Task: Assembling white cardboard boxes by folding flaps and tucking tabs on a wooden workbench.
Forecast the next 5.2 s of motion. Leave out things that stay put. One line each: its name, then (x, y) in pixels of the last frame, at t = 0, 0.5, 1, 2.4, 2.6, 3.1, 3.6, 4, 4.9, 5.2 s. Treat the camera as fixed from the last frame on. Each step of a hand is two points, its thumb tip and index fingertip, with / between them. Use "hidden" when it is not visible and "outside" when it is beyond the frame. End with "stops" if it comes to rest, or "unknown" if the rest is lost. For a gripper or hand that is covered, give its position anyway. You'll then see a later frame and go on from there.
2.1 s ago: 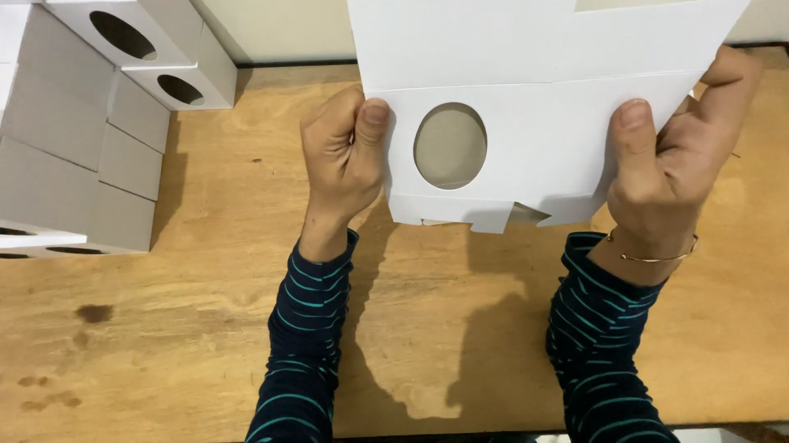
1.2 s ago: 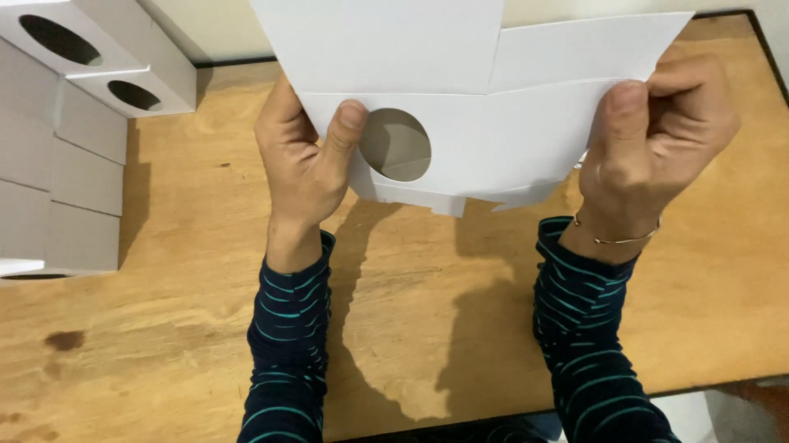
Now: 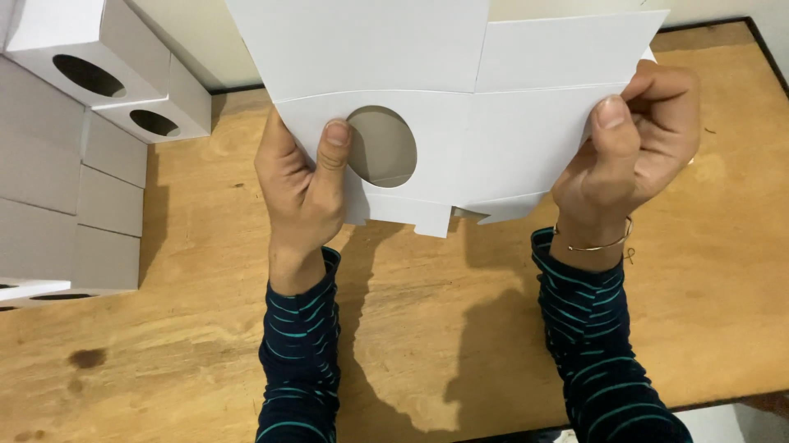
white cardboard box with oval window: (456, 111) (458, 121) (449, 122) (411, 103) (412, 103) (398, 92) (391, 90) (380, 88) (375, 85) (363, 84)
left hand: (336, 125)/(332, 102) (339, 129)/(331, 105) (329, 133)/(321, 118) (293, 127)/(280, 98) (295, 129)/(285, 100) (286, 121)/(277, 96) (282, 118)/(276, 93) (271, 113)/(256, 79) (266, 114)/(243, 79) (254, 115)/(224, 79)
right hand: (611, 103)/(615, 103) (618, 114)/(625, 110) (613, 121)/(624, 124) (574, 110)/(579, 113) (573, 115)/(579, 122) (561, 109)/(571, 117) (556, 109)/(567, 113) (549, 108)/(557, 113) (546, 111)/(553, 116) (533, 111)/(540, 112)

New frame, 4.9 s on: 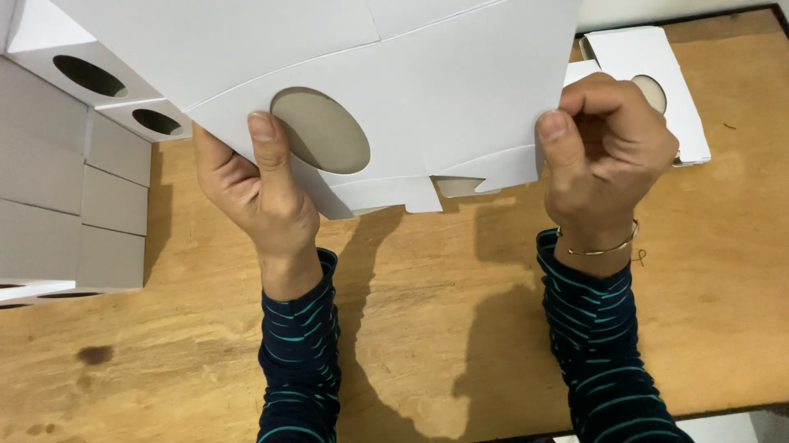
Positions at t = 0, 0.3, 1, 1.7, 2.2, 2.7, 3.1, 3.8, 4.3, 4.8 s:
white cardboard box with oval window: (372, 84) (360, 83) (359, 83) (356, 84) (392, 92) (418, 94) (420, 93) (455, 125) (447, 118) (440, 128)
left hand: (260, 115)/(237, 78) (248, 115)/(218, 78) (246, 115)/(213, 72) (236, 114)/(217, 76) (273, 109)/(260, 66) (300, 109)/(294, 72) (303, 112)/(297, 74) (347, 131)/(345, 96) (435, 166)/(309, 45) (458, 215)/(358, 53)
right hand: (552, 109)/(560, 114) (539, 109)/(547, 110) (540, 125)/(547, 130) (537, 128)/(549, 140) (570, 137)/(571, 151) (579, 106)/(580, 132) (570, 90)/(577, 119) (610, 81)/(615, 129) (575, 87)/(577, 120) (523, 115)/(538, 92)

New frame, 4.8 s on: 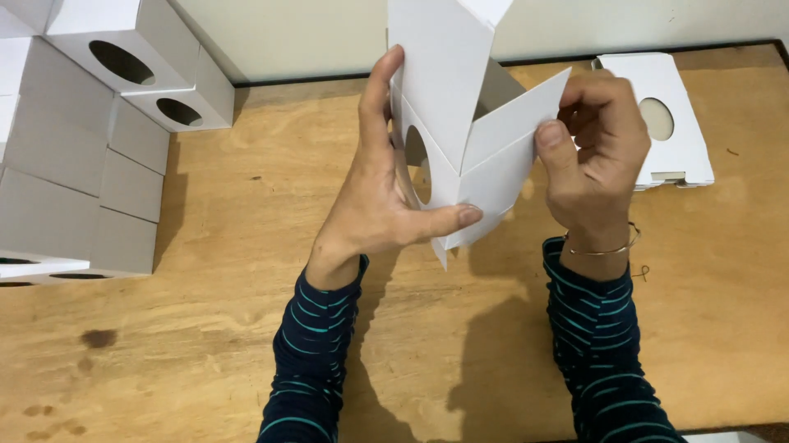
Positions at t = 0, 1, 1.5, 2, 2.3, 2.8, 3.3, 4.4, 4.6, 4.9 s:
white cardboard box with oval window: (466, 129) (537, 83) (459, 77) (425, 99) (432, 171) (432, 155) (430, 164) (507, 94) (486, 94) (489, 97)
left hand: (479, 213)/(395, 53) (427, 165)/(323, 36) (395, 142)/(294, 66) (306, 115)/(300, 104) (340, 123)/(335, 110) (326, 123)/(322, 112) (324, 131)/(320, 118) (449, 146)/(451, 157) (441, 149)/(436, 149) (441, 151)/(435, 154)
right hand: (546, 121)/(560, 101) (658, 67)/(655, 47) (564, 87)/(605, 43) (499, 160)/(528, 90) (489, 230)/(527, 142) (455, 224)/(465, 161) (451, 221)/(451, 190) (491, 141)/(506, 131) (510, 142)/(511, 132) (532, 139)/(523, 133)

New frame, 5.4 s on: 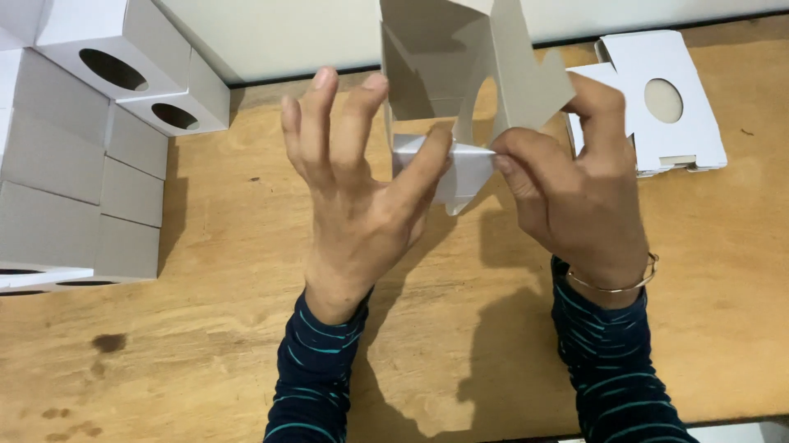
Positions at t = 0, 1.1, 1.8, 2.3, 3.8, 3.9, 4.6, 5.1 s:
white cardboard box with oval window: (462, 96) (440, 97) (450, 95) (439, 95) (449, 94) (451, 95) (470, 90) (478, 84)
left hand: (441, 139)/(444, 137) (425, 139)/(464, 164) (485, 162)/(471, 171) (461, 161)/(460, 166) (459, 170)/(458, 169) (464, 171)/(461, 165) (462, 169)/(458, 165) (455, 163)/(454, 155)
right hand: (501, 145)/(503, 139) (517, 137)/(497, 146) (502, 151)/(495, 156) (491, 160)/(488, 150) (491, 160)/(486, 162) (502, 162)/(494, 166) (503, 154)/(491, 170) (490, 157)/(486, 160)

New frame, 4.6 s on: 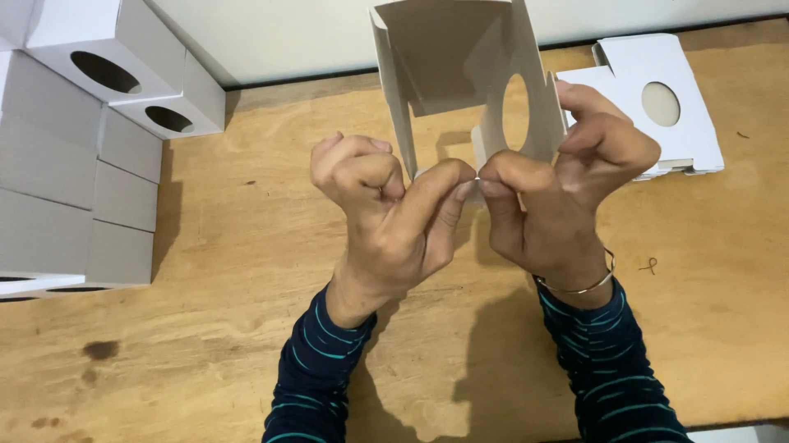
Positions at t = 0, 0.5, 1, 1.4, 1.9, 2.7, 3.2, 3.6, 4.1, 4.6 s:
white cardboard box with oval window: (471, 96) (479, 89) (488, 88) (477, 88) (478, 93) (485, 106) (466, 101) (460, 101) (458, 117) (461, 114)
left hand: (464, 176)/(458, 172) (456, 170)/(455, 162) (463, 169)/(456, 157) (405, 153)/(438, 152) (404, 154)/(444, 150) (441, 157)/(452, 157) (443, 161)/(447, 158) (454, 171)/(442, 161) (452, 170)/(446, 165) (461, 164)/(451, 164)
right hand: (505, 160)/(492, 176) (492, 164)/(487, 165) (504, 153)/(487, 163) (477, 151)/(465, 159) (479, 150)/(470, 159) (494, 157)/(486, 160) (481, 158)/(474, 162) (482, 163)/(476, 170) (476, 167)/(475, 166) (478, 160)/(474, 161)

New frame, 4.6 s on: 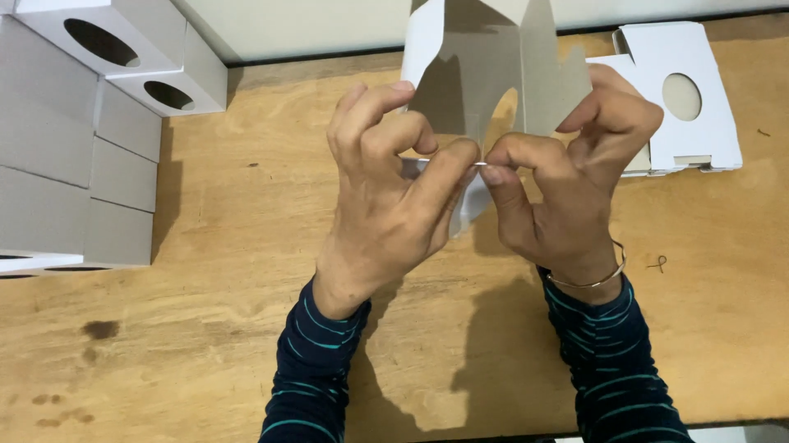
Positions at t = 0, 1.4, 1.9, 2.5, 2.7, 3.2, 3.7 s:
white cardboard box with oval window: (481, 101) (462, 97) (466, 93) (499, 83) (478, 78) (470, 76) (522, 83)
left hand: (478, 156)/(467, 154) (485, 169)/(467, 169) (463, 158)/(473, 163) (450, 156)/(439, 149) (439, 147)/(433, 150) (431, 156)/(423, 159) (506, 184)/(478, 115)
right hand: (496, 152)/(490, 151) (501, 162)/(501, 171) (514, 159)/(499, 158) (531, 147)/(520, 145) (532, 131)/(522, 128) (531, 148)/(532, 145) (536, 126)/(539, 118)

